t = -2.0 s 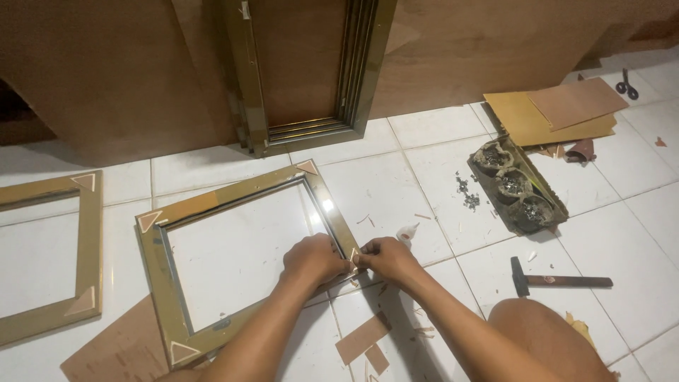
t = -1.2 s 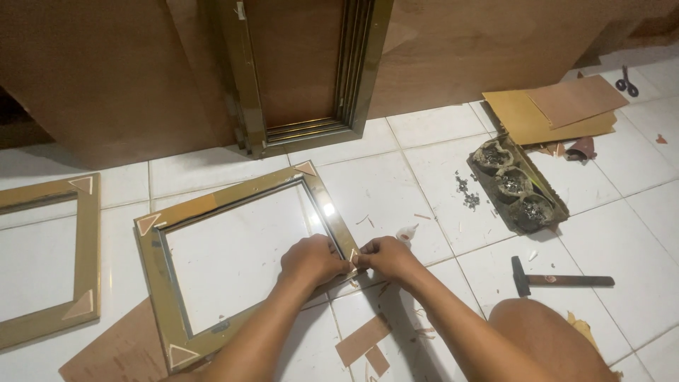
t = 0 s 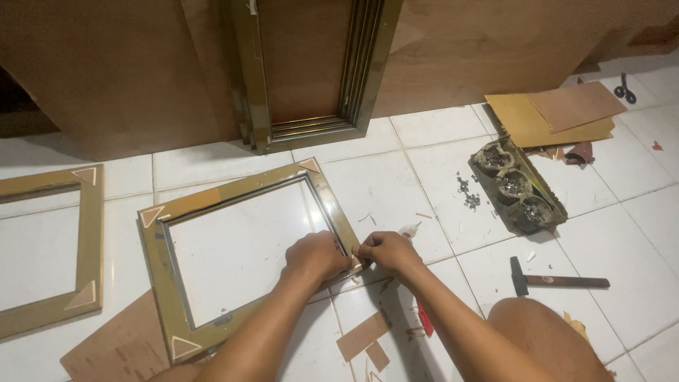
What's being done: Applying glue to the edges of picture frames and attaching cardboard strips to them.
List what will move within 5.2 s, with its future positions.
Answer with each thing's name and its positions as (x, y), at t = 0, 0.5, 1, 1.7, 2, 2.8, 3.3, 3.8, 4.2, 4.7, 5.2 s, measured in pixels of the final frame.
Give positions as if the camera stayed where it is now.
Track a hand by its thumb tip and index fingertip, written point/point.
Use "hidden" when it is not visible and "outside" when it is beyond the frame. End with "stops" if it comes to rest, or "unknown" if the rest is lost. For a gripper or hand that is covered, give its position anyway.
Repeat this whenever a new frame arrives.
ornate gold picture frame: (253, 260) (253, 260) (253, 260) (253, 260) (253, 259) (214, 231) (367, 182) (386, 217) (384, 224) (389, 230) (393, 245)
left hand: (351, 267)/(333, 254) (352, 263)/(333, 254) (346, 262)/(333, 262) (350, 256)/(331, 255) (352, 257)/(332, 258) (254, 258)/(257, 246) (307, 132)/(298, 151) (320, 158)/(272, 129) (307, 157)/(286, 123) (344, 128)/(336, 107) (439, 156)/(443, 97)
right hand: (354, 248)/(363, 257) (357, 248)/(362, 256) (356, 238)/(363, 249) (359, 257)/(364, 250) (360, 242)/(366, 256) (416, 227)/(398, 253) (432, 207)/(409, 189) (440, 211)/(436, 216) (445, 215)/(441, 220) (452, 207)/(465, 178) (476, 151)/(467, 67)

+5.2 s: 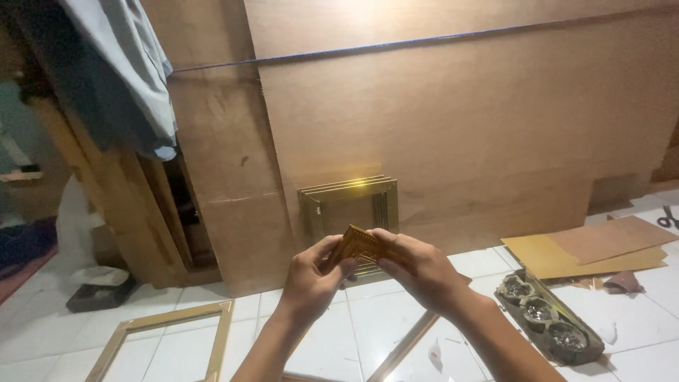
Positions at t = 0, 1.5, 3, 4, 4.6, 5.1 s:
ornate gold picture frame: (361, 313) (376, 333) (379, 323) (342, 333) (308, 330) (270, 367)
left hand: (356, 263)/(358, 243) (369, 285)/(374, 263) (383, 259)/(341, 257) (351, 279)/(361, 257) (350, 279)/(333, 262) (352, 335)/(343, 306)
right hand: (380, 262)/(370, 233) (392, 287)/(383, 261) (390, 296)/(407, 244) (379, 287)/(379, 265) (382, 290)/(385, 271) (364, 354)/(356, 353)

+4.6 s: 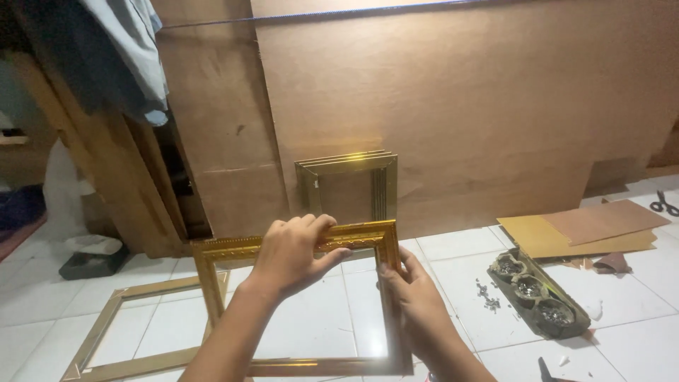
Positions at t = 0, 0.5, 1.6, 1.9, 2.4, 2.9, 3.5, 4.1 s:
ornate gold picture frame: (306, 300) (267, 335) (286, 334) (285, 327) (285, 331) (280, 335) (289, 330) (290, 330)
small white glue bottle: (426, 323) (426, 323) (426, 323) (426, 323) (426, 323) (426, 323) (416, 323) (406, 323)
left hand: (349, 252)/(332, 234) (348, 306)/(340, 279) (280, 293)/(299, 319) (310, 275)/(320, 277) (368, 299)/(369, 307) (355, 294)/(354, 287) (363, 296)/(364, 293) (364, 300)/(363, 297)
right hand: (380, 263)/(384, 244) (360, 325)/(352, 323) (365, 342)/(355, 343) (365, 341)/(355, 339) (363, 342)/(349, 339) (362, 340)/(353, 341) (425, 322)/(425, 322) (395, 325)/(395, 330)

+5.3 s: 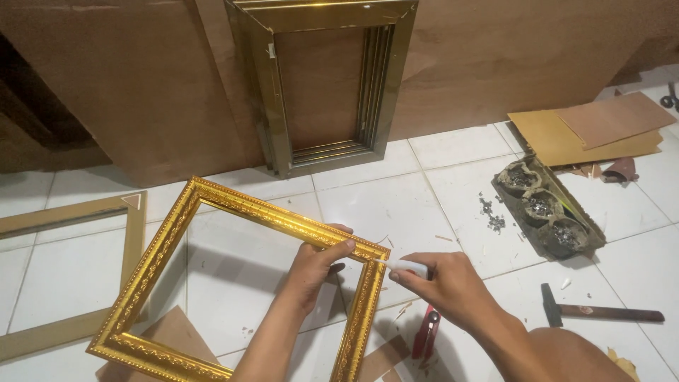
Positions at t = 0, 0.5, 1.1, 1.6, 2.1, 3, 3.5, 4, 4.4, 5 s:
ornate gold picture frame: (244, 294) (245, 294) (245, 294) (247, 293) (246, 292) (239, 297) (233, 298) (232, 298) stops
small white glue bottle: (408, 268) (408, 269) (408, 268) (439, 233) (438, 252) stops
right hand: (393, 272)/(390, 276) (393, 271)/(401, 290) (393, 271)/(390, 282) (432, 237)/(438, 225) (419, 253)/(440, 246) (357, 278)/(355, 265) (353, 277)/(350, 265) stops

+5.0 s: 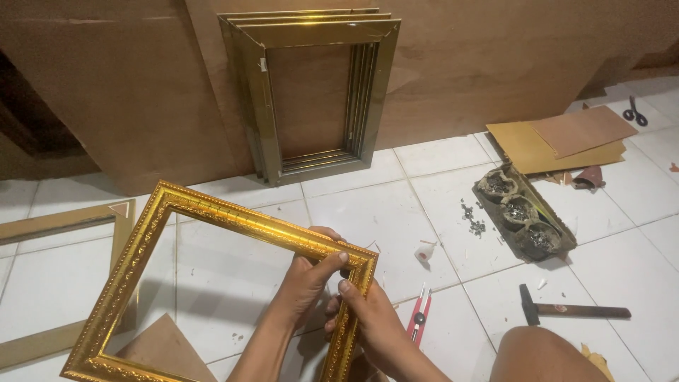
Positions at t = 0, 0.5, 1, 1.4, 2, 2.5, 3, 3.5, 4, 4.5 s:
small white glue bottle: (423, 251) (423, 251) (423, 251) (423, 251) (423, 251) (423, 251) (423, 251) (424, 256) (418, 249) (402, 269)
left hand: (350, 253)/(338, 242) (348, 255)/(338, 241) (348, 253)/(336, 239) (347, 251)/(335, 237) (344, 251)/(333, 238) (344, 248)/(334, 237) (340, 248)/(333, 235) (335, 244)/(329, 232) (348, 246)/(336, 235) (345, 249)/(337, 237)
right hand: (343, 279)/(336, 270) (341, 281)/(339, 267) (340, 278)/(336, 270) (340, 277)/(335, 266) (338, 275)/(334, 271) (338, 275)/(334, 268) (345, 282)/(341, 266) (423, 257)/(432, 256) (414, 241)/(411, 235) (385, 276)/(382, 278)

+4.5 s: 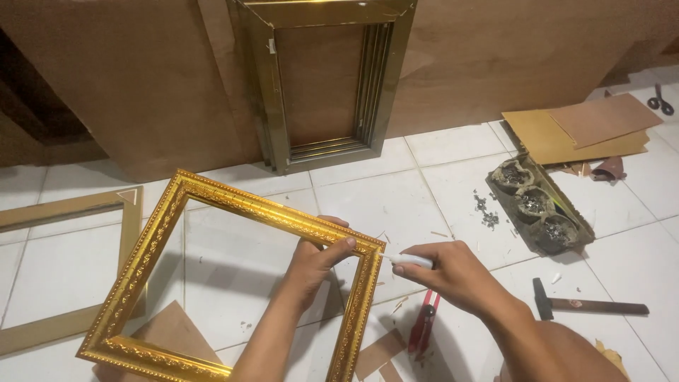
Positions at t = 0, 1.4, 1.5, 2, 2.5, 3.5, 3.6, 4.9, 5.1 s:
small white glue bottle: (414, 261) (410, 261) (410, 261) (416, 260) (436, 246) (442, 240) stops
right hand: (395, 268)/(392, 269) (390, 264)/(387, 275) (390, 264)/(386, 273) (398, 262)/(396, 272) (430, 252)/(435, 236) (347, 276)/(351, 272) (348, 276)/(348, 268) (342, 274)/(344, 268) (339, 272)/(338, 255)

